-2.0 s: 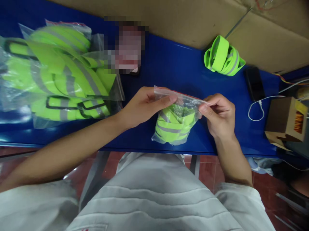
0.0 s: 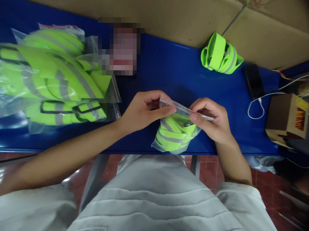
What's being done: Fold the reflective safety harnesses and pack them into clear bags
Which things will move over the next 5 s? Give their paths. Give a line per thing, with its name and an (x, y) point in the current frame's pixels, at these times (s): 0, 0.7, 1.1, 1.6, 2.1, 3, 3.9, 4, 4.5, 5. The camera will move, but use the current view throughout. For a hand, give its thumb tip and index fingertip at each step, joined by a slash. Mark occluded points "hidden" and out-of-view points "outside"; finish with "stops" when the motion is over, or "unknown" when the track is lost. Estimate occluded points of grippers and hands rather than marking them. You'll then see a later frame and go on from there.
small zip bag with folded neon harness: (176, 130) (173, 136) (172, 138) (172, 139) (175, 131) (173, 133) (173, 137) stops
left hand: (179, 111)/(173, 108) (181, 120)/(177, 121) (180, 122)/(179, 123) (176, 120)/(180, 124) (175, 110)/(174, 111) (177, 112)/(175, 112) (176, 115)/(173, 116) stops
right hand: (188, 117)/(192, 117) (180, 123)/(183, 121) (178, 125)/(183, 124) (184, 124)/(186, 124) (184, 115)/(187, 113) (182, 115)/(183, 116) (181, 118)/(180, 119) (180, 118)/(180, 118) (179, 119)/(180, 120) (177, 120)/(178, 119)

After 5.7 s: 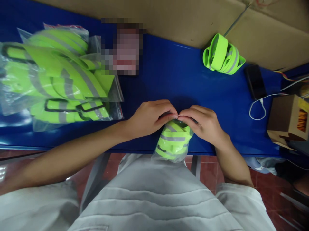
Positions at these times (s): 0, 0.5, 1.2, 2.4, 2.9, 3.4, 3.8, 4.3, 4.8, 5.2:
small zip bag with folded neon harness: (174, 139) (175, 131) (177, 135) (154, 99) (152, 101) stops
empty clear zip bag: hidden hidden hidden hidden hidden (63, 23) (60, 14) (53, 72) (43, 154) (162, 129)
large clear bag with neon harness: (60, 72) (60, 72) (60, 72) (60, 72) (60, 72) (60, 72) (60, 72) (55, 51) (65, 39) (65, 39)
left hand: (177, 115)/(175, 117) (176, 112)/(181, 104) (175, 110)/(172, 114) (165, 121)/(172, 117) unknown
right hand: (180, 119)/(179, 118) (186, 107)/(185, 107) (189, 109)/(187, 114) (186, 104)/(183, 99) (182, 108)/(179, 105) (182, 110)/(179, 106) (134, 103)/(125, 86) (87, 58)/(82, 56) (144, 39)/(126, 10) (213, 78)/(212, 67)

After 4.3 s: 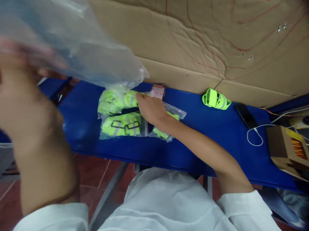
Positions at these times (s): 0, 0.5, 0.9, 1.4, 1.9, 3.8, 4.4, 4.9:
empty clear zip bag: (121, 107) (108, 152) (176, 142) (179, 140) (193, 98) (188, 102) stops
neon reflective harness with black buckle: (216, 100) (216, 100) (216, 100) (216, 100) (216, 100) (206, 154) (203, 168) (213, 152)
large clear bag with neon harness: (128, 99) (127, 92) stops
right hand: (141, 102)/(137, 100) (169, 93)/(163, 83) (210, 111)/(209, 105) (198, 131)/(196, 131) (207, 113)/(204, 116) (199, 169)/(196, 153) (213, 175)/(199, 161) (236, 171)/(221, 164)

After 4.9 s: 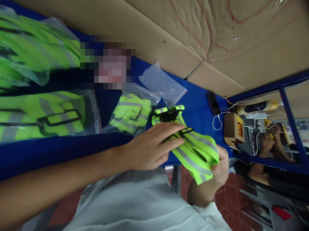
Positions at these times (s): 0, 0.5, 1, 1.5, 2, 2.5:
neon reflective harness with black buckle: (188, 144) (196, 134) (186, 130) (184, 135) (175, 157) (168, 156)
left hand: (169, 147)/(182, 142) (169, 141)/(169, 130) (157, 124)/(163, 121) (161, 126)/(164, 118) (166, 161)/(177, 148) (163, 157)/(169, 147)

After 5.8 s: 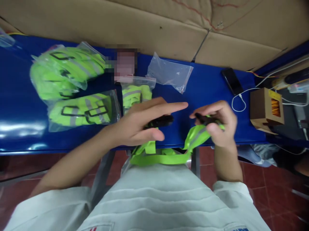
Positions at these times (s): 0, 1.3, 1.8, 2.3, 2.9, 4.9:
neon reflective harness with black buckle: (174, 144) (167, 146) (174, 139) (188, 120) (219, 136) (206, 76)
left hand: (163, 145)/(184, 108) (171, 146)/(190, 109) (182, 113)/(189, 101) (187, 147)/(204, 103) unknown
right hand: (200, 129)/(200, 116) (178, 127)/(183, 131) (186, 128)/(199, 94) (185, 137)/(212, 88) unknown

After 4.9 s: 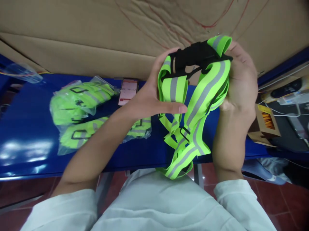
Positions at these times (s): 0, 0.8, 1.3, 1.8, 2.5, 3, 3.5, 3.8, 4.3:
neon reflective harness with black buckle: (193, 103) (171, 102) (167, 100) (174, 104) (174, 115) (188, 115) (167, 118) (171, 125) (176, 108)
left hand: (189, 113)/(179, 52) (150, 56)/(158, 58) (151, 59)/(167, 60) (184, 85)/(183, 76) (186, 107)/(187, 94) (202, 131)/(205, 125) (188, 119)/(184, 121) (189, 118)/(187, 116) (188, 119)/(187, 116)
right hand: (216, 52)/(214, 49) (186, 80)/(182, 79) (171, 84)/(168, 75) (181, 74)/(177, 75) (185, 84)/(174, 68) (198, 66)/(192, 75) (171, 119)/(163, 99) (170, 107)/(176, 108) (185, 81)/(186, 95)

